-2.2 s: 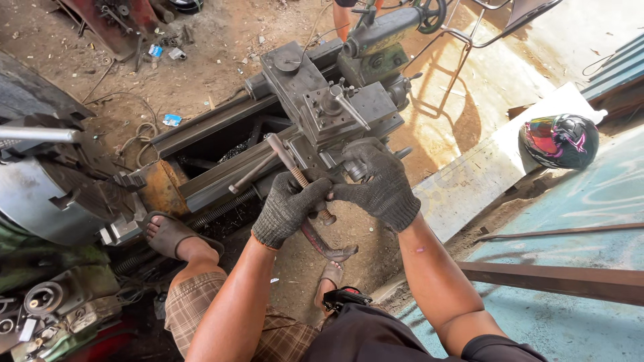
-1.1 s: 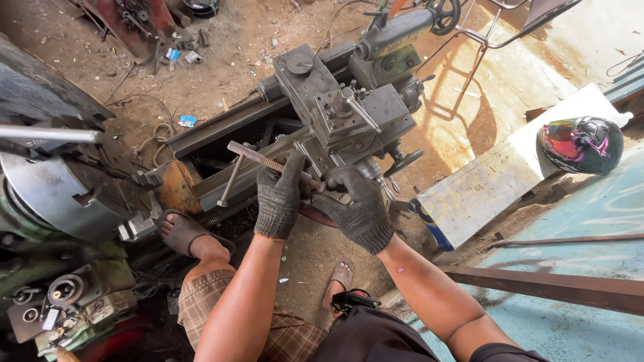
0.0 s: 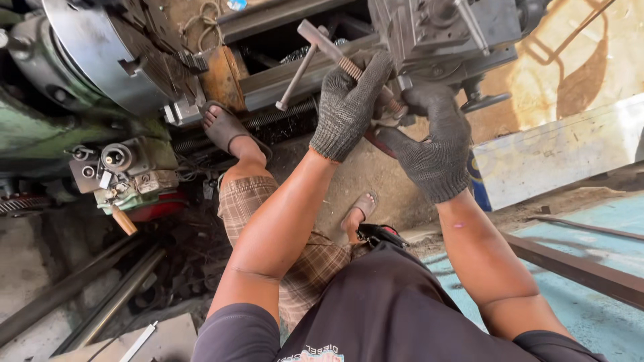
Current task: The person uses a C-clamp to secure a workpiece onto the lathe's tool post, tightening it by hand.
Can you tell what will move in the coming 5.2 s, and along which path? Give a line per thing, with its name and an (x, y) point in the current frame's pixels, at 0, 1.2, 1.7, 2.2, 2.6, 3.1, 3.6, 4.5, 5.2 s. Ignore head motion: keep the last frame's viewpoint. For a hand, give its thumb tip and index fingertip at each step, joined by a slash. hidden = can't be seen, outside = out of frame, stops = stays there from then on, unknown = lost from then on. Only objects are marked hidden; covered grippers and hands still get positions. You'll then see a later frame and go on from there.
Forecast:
rusty red C-clamp: (386, 106) (385, 111) (381, 100) (368, 85) (373, 88) (381, 92) (371, 96) (371, 95) (385, 104)
left hand: (385, 56)/(391, 79) (386, 58)/(394, 90) (376, 48)/(384, 81) (327, 37)/(381, 59) (353, 34)/(388, 65) (379, 55)/(395, 77) (367, 53)/(377, 79) (367, 48)/(379, 75) (382, 58)/(387, 85)
right hand: (380, 127)/(406, 95) (398, 121)/(407, 112) (394, 126)/(413, 108) (426, 108)/(423, 123) (427, 110)/(424, 124) (439, 105)/(428, 128) (414, 113)/(411, 129) (415, 110)/(414, 123) (408, 109)/(411, 102)

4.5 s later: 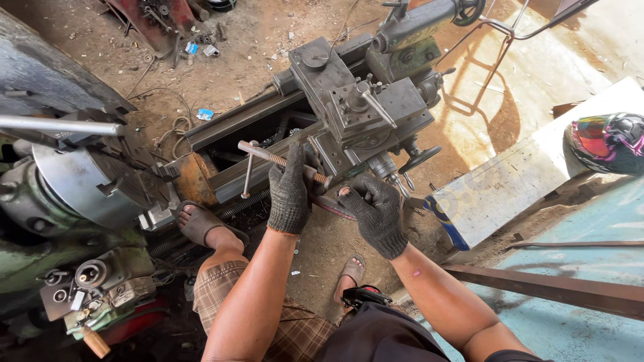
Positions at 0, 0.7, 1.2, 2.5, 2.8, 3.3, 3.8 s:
rusty red C-clamp: (310, 178) (324, 182) stops
left hand: (300, 145)/(315, 161) (314, 149)/(324, 166) stops
right hand: (344, 183)/(348, 193) (339, 184)/(343, 177) (326, 201)/(334, 180) (331, 187)/(348, 175) (337, 187)/(345, 163) (327, 190)/(338, 175) (329, 197)/(339, 175)

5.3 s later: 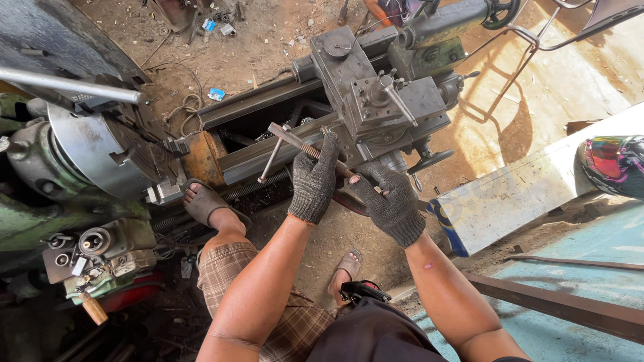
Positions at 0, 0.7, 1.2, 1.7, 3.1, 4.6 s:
right hand: (353, 175)/(352, 176) (352, 177)/(353, 176) (345, 180)/(352, 173) (346, 180)/(352, 172) (353, 173)/(353, 178) (342, 183)/(356, 168)

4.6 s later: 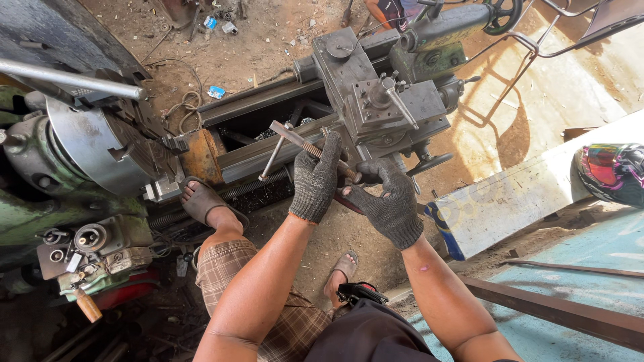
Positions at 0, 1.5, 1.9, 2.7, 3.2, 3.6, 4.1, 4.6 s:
right hand: (343, 183)/(357, 169) (350, 176)/(355, 173) (340, 189)/(356, 169) (352, 173)/(352, 174) (361, 168)/(355, 174) (361, 174)/(354, 174) (348, 175)/(353, 175) (354, 174)/(354, 173)

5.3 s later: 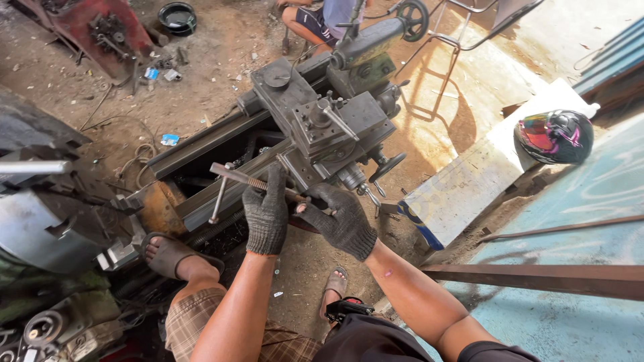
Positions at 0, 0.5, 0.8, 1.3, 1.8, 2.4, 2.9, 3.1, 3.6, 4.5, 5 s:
right hand: (296, 202)/(302, 199) (296, 202)/(303, 199) (298, 202)/(303, 202) (298, 197)/(301, 199) (309, 193)/(304, 196) (298, 205)/(305, 186) (300, 204)/(308, 184) (307, 193)/(307, 183) (305, 198)/(306, 182) (313, 187)/(307, 185) (309, 198)/(309, 182)

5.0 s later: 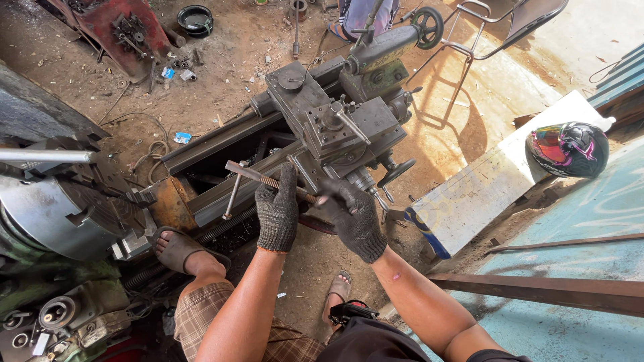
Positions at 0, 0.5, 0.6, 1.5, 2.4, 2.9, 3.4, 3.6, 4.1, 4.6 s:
left hand: (293, 163)/(302, 182) (292, 165)/(301, 183) (291, 163)/(299, 181) (291, 162)/(301, 180) (291, 163)/(299, 181) (291, 163)/(301, 181) (281, 158)/(296, 176) (282, 156)/(298, 174) (291, 155)/(304, 171) (283, 162)/(297, 178)
right hand: (320, 197)/(321, 182) (327, 186)/(320, 183) (323, 193)/(320, 186) (312, 199)/(315, 189) (308, 203)/(312, 192) (309, 203)/(312, 192) (338, 106)/(352, 98) (327, 135)/(338, 102) (335, 121)/(337, 105) (336, 122)/(345, 111)

